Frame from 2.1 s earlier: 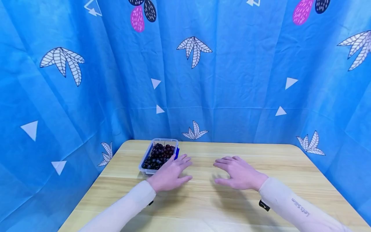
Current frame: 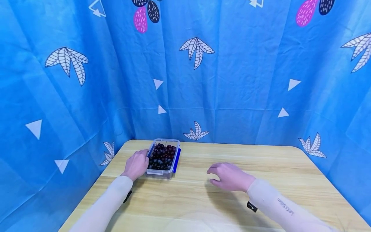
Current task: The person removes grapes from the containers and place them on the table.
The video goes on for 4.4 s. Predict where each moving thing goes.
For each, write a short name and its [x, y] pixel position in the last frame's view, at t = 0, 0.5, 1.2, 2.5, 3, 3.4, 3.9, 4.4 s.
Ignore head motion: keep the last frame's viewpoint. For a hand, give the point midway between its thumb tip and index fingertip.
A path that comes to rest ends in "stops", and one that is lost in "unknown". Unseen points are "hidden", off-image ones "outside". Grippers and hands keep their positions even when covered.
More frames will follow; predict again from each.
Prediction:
clear plastic container with blue clips: [162, 159] [162, 159] [162, 159] [164, 159] [167, 161] [171, 164] [179, 166] [184, 169]
bunch of black grapes: [159, 162] [159, 162] [159, 162] [161, 163] [164, 165] [168, 168] [177, 170] [182, 174]
bunch of red grapes: [170, 151] [170, 151] [170, 151] [171, 152] [174, 153] [178, 155] [186, 158] [190, 160]
left hand: [145, 154] [146, 153] [146, 154] [146, 154] [149, 156] [153, 159] [161, 162] [165, 166]
right hand: [206, 178] [188, 166] [177, 156] [172, 158] [175, 159] [180, 162] [188, 165] [193, 168]

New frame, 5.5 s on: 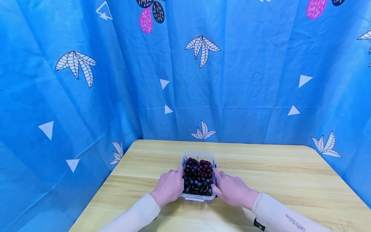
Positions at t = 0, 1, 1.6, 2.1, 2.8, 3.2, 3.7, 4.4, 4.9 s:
left hand: [179, 175] [180, 171] [182, 164] stops
right hand: [210, 177] [211, 179] [211, 178] [205, 173] [191, 178] [187, 182] [190, 189] [187, 190] [187, 191]

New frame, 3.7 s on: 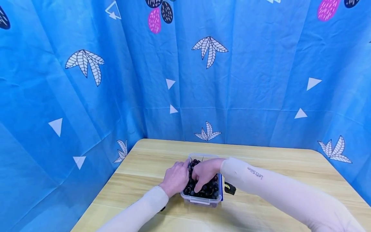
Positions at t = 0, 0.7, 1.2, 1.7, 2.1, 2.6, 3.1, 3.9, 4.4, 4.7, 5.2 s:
right hand: [194, 189] [192, 190] [192, 192] [193, 190] [192, 190] [193, 187] [193, 187] [194, 188] [192, 186] [192, 187] [187, 183]

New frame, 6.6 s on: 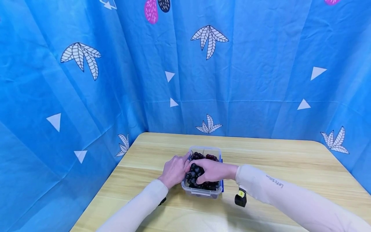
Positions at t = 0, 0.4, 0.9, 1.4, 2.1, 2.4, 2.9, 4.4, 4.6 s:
bunch of black grapes: [198, 177] [199, 173] [200, 168] [203, 163] [216, 156] [223, 157] [232, 164] [233, 172] [233, 172]
right hand: [189, 177] [189, 171] [189, 160] [194, 152] [208, 145] [216, 145] [224, 152] [227, 159] [227, 159]

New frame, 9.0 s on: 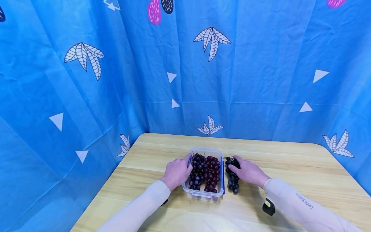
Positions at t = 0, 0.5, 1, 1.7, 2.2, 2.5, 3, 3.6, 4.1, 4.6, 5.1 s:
right hand: [229, 160] [231, 160] [227, 156] [209, 157] [200, 157] [200, 159] [200, 161] [201, 160] [207, 160] [206, 162] [205, 163]

